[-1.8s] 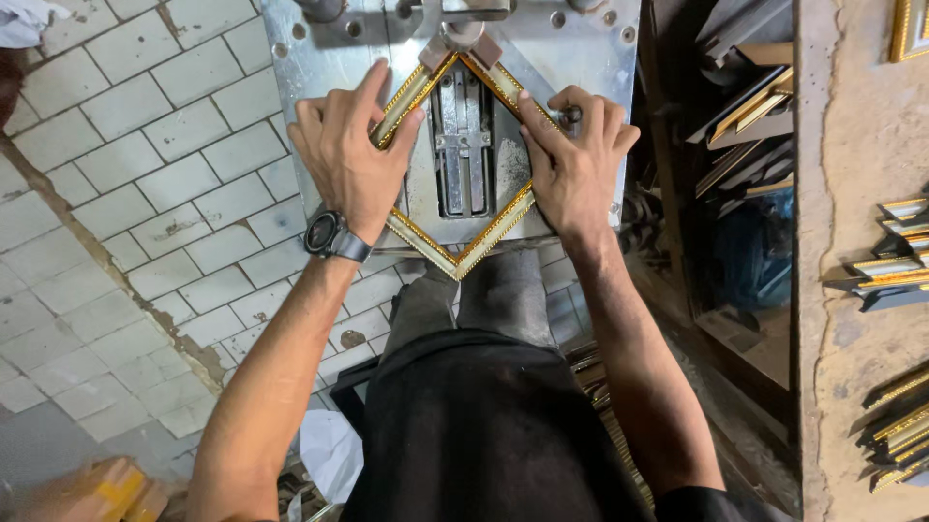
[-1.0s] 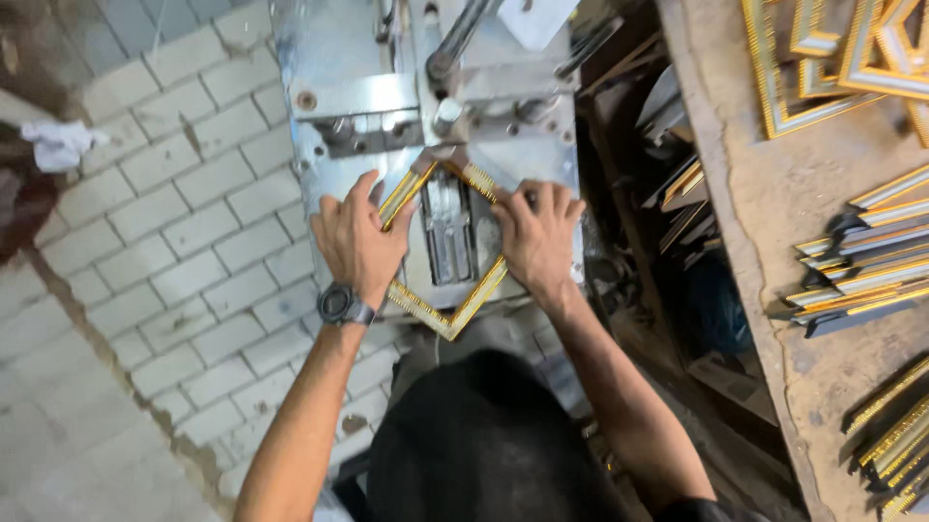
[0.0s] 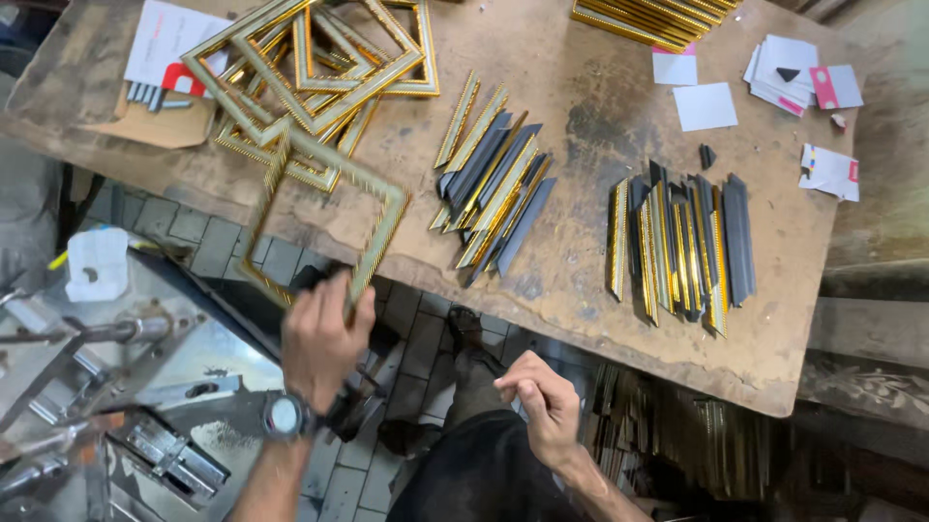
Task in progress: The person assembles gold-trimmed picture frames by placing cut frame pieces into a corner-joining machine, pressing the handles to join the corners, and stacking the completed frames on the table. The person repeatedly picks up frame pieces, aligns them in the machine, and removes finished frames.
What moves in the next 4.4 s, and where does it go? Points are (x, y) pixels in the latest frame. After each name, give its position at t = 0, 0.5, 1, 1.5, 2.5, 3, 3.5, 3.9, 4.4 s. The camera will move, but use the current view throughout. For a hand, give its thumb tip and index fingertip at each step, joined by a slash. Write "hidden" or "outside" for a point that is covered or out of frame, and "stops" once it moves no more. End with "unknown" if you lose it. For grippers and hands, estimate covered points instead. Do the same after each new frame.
gold picture frame: (322, 220) (455, 70) (455, 70) (455, 70) (455, 70) (455, 70) (455, 70) (455, 70) (428, 32)
bunch of gold picture frames: (312, 80) (312, 80) (312, 80) (312, 80) (312, 80) (312, 80) (312, 80) (312, 80) (395, 14)
left hand: (369, 292)/(348, 279) (427, 190)/(423, 167) (484, 248)/(483, 221) (476, 279)/(474, 254) (452, 307)/(448, 293) (395, 323)/(406, 303) (369, 201)/(355, 188) (357, 112)/(315, 129) (372, 91)/(342, 112)
right hand: (526, 381)/(505, 384) (914, 250)/(812, 278) (842, 277)/(782, 296) (679, 345)/(669, 373) (615, 366)/(619, 374) (411, 397)/(391, 383) (536, 143)/(535, 137) (492, 50)/(503, 47) (473, 18)/(489, 5)

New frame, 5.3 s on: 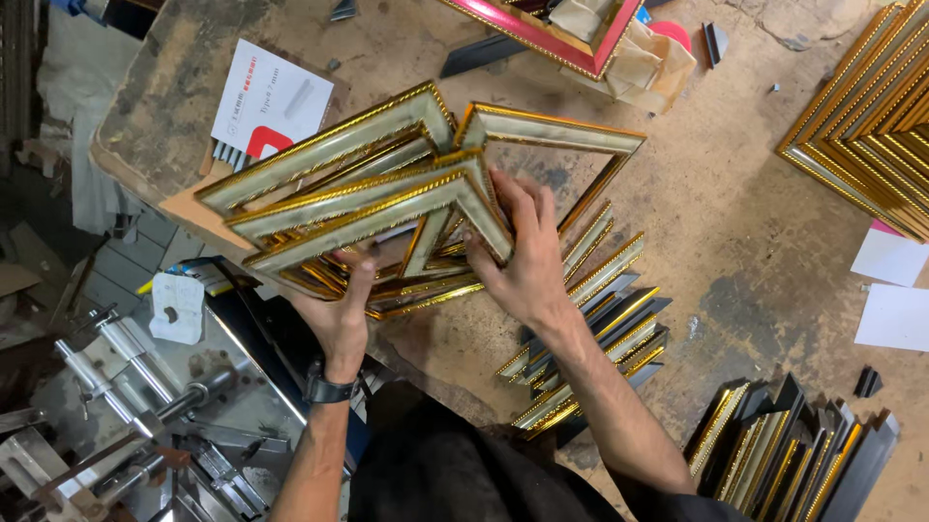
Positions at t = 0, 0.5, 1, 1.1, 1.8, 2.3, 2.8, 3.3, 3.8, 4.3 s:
gold picture frame: (385, 244) (376, 282) (385, 250) (382, 248) hidden hidden hidden hidden hidden hidden
bunch of gold picture frames: (363, 203) (364, 240) (374, 246) (372, 243) (383, 235) (450, 267) (435, 281) (422, 276) (440, 292) (525, 276)
gold picture frame: (534, 188) (534, 188) (597, 167) (520, 202) (349, 250) hidden hidden hidden hidden hidden
left hand: (363, 260)/(309, 234) (332, 260)/(321, 258) (320, 258)/(324, 267) (307, 263)/(325, 261) (355, 271)/(333, 253) (423, 293)/(360, 250) (388, 308)/(355, 249) (377, 301)/(365, 253) (410, 314)/(391, 258) (481, 247)/(455, 170)
right hand: (470, 236)/(500, 163) (568, 186)/(603, 154) (749, 194)/(722, 198) (644, 195)/(637, 186) (408, 208)/(439, 131) (518, 292)/(553, 172) (543, 273)/(553, 180) (527, 237)/(522, 182) (528, 271)/(521, 200) (601, 272)/(598, 203)

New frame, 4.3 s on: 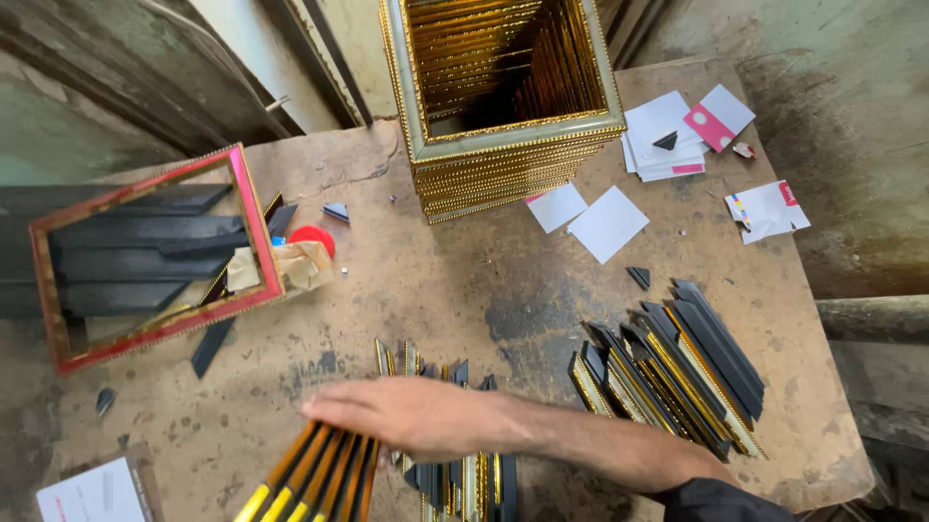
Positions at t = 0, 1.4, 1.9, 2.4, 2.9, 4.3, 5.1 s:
bunch of gold picture frames: (312, 476) outside hidden hidden hidden hidden hidden
short gold moulding strip: hidden hidden hidden hidden hidden (517, 284) outside
long gold moulding strip: hidden hidden hidden hidden hidden (731, 233) outside
left hand: (306, 448)/(258, 397) outside (414, 439)/(406, 418) outside outside (532, 308)/(527, 290) outside
right hand: (372, 439)/(315, 401) outside unknown

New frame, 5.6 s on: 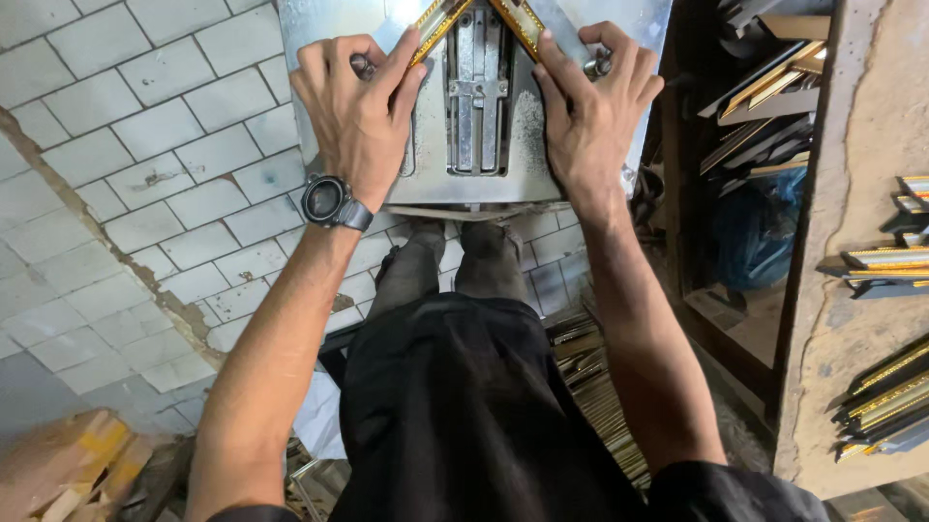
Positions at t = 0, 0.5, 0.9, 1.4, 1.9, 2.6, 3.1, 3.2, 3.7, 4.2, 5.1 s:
short gold moulding strip: (433, 29) (436, 39) (439, 8) outside (478, 158) stops
long gold moulding strip: (525, 29) (525, 41) (536, 11) (538, 3) (579, 159) stops
short gold moulding strip: hidden hidden hidden hidden outside outside outside outside (443, 176) (487, 96) (489, 75)
long gold moulding strip: hidden hidden hidden hidden hidden outside outside (921, 262) (537, 159) (591, 96) (573, 55)
left hand: (419, 74)/(418, 34) (426, 77)/(427, 43) (432, 56)/(429, 26) (439, 34)/(435, 18) (496, 172)/(481, 148) outside outside (755, 201)/(755, 157) (408, 170)/(403, 142) (461, 110)/(457, 81) (468, 105)/(464, 82)
right hand: (543, 84)/(546, 47) (546, 77)/(547, 46) (546, 61)/(559, 50) (547, 41)/(560, 22) (722, 206)/(752, 186) outside outside (854, 316)/(912, 286) (590, 204)/(575, 157) (597, 142)/(602, 114) (575, 99)/(594, 90)

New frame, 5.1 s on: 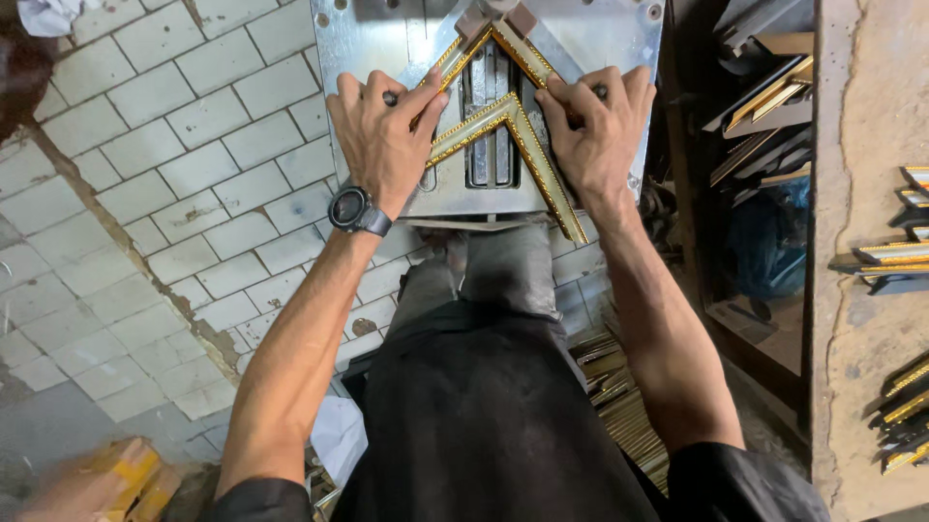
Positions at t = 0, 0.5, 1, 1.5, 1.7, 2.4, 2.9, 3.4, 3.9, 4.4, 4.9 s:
short gold moulding strip: (467, 130) (467, 130) (432, 164) (521, 213) (519, 219) (516, 214) (512, 193) hidden hidden hidden hidden
long gold moulding strip: (549, 171) (549, 171) (531, 199) (433, 213) (441, 220) (436, 218) (435, 200) hidden hidden hidden hidden
short gold moulding strip: (453, 64) (439, 17) (457, 112) (435, 87) (449, 87) (450, 76) (449, 61) hidden hidden hidden hidden
long gold moulding strip: (531, 61) (525, 29) (543, 87) (538, 79) (529, 87) (526, 77) (522, 68) hidden hidden hidden hidden
gold picture frame: hidden hidden hidden (487, 143) (488, 158) (482, 149) (480, 143) (497, 180) (497, 147) (489, 132) (485, 162)
left hand: (443, 104)/(439, 84) (440, 89)/(435, 71) (499, 191)/(509, 163) (423, 134)/(408, 129) (446, 114)/(436, 98) (441, 104)/(432, 90) (450, 93)/(439, 82) (402, 59)/(358, 15) (433, 144)/(419, 123) (450, 93)/(442, 76) (449, 117)/(440, 111)
right hand: (537, 99)/(552, 91) (536, 94)/(546, 83) (547, 115)/(558, 95) (558, 131)/(565, 107) (541, 113)/(546, 90) (537, 105)/(549, 91) (533, 96)/(540, 85) (454, 135)/(443, 90) (551, 135)/(580, 128) (544, 103)/(549, 79) (537, 123)/(542, 100)

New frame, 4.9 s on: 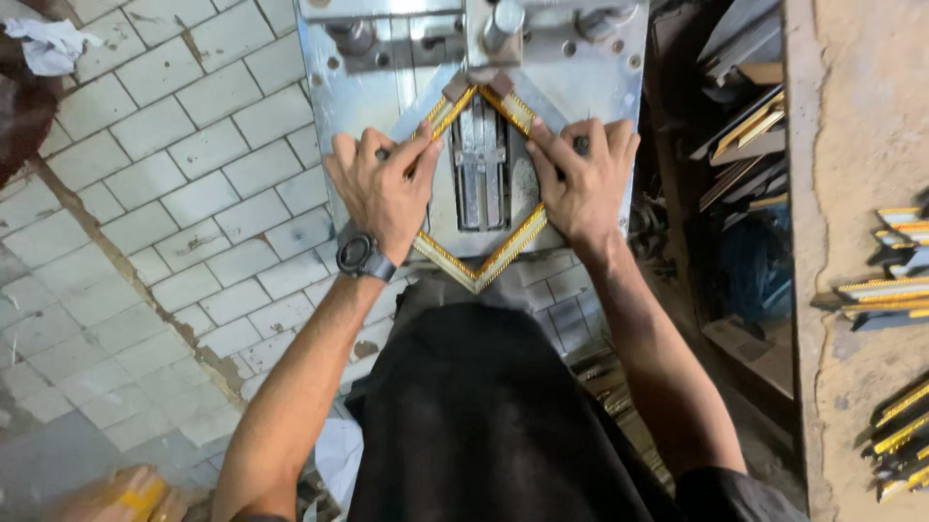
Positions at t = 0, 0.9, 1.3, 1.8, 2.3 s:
gold picture frame: (478, 186) (472, 180) outside outside hidden
left hand: (438, 142)/(430, 137) (489, 259)/(485, 231) (894, 200)/outside (685, 167)/(689, 159) (266, 194)/(304, 165)
right hand: (530, 146)/(534, 122) (609, 274)/(606, 253) (755, 371)/(749, 357) (857, 352)/(839, 338) (735, 327)/(715, 310)

